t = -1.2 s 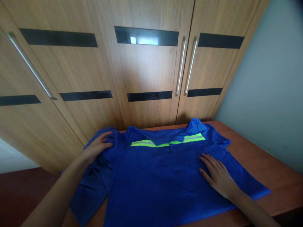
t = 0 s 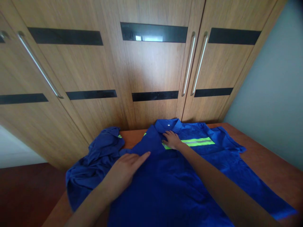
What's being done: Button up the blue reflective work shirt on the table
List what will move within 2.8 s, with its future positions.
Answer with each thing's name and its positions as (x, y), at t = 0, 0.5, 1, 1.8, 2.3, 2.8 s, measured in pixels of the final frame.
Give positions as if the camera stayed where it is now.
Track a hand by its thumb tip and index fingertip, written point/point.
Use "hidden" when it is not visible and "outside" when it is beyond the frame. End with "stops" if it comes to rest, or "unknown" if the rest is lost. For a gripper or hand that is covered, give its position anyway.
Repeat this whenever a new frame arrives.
blue work shirt with reflective stripe: (180, 177) (181, 179) (183, 179) (189, 175) hidden hidden
left hand: (134, 165)/(150, 153) (127, 176)/(136, 174) (151, 175)/(155, 163) (154, 178)/(159, 162) unknown
right hand: (162, 140)/(162, 135) (152, 154)/(151, 143) (153, 158)/(150, 149) (211, 134)/(211, 131) unknown

